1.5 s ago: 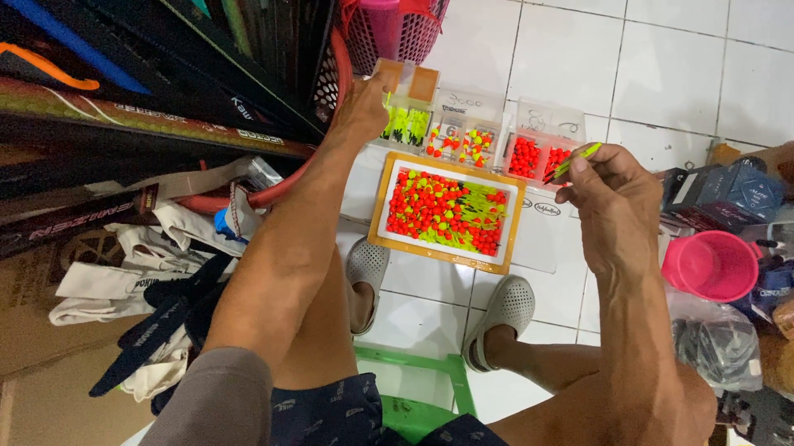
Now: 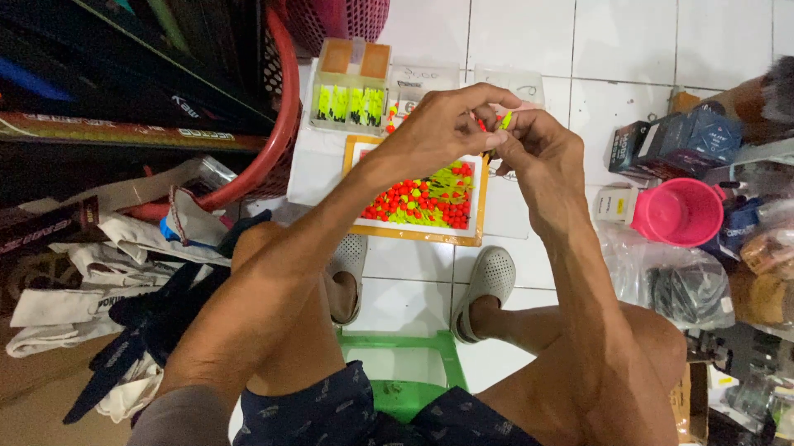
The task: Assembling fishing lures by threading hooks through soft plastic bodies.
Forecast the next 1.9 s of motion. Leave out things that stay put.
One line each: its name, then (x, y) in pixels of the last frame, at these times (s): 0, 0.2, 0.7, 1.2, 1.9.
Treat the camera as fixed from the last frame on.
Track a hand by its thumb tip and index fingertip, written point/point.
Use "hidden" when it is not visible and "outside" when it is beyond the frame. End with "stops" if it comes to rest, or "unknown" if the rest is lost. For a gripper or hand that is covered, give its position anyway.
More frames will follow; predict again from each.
bunch of yellow-green lure sticks with black ends: (500, 131) (505, 130) (526, 122) stops
thin yellow-green lure stick: hidden (511, 119) (499, 112) (489, 113) (351, 73)
left hand: (500, 139)/(521, 110) (497, 144)/(523, 114) (489, 133)/(514, 91) (487, 120)/(498, 98) (342, 78)/(355, 60)
right hand: (493, 134)/(498, 132) (500, 131)/(501, 127) (524, 118)/(529, 101) stops

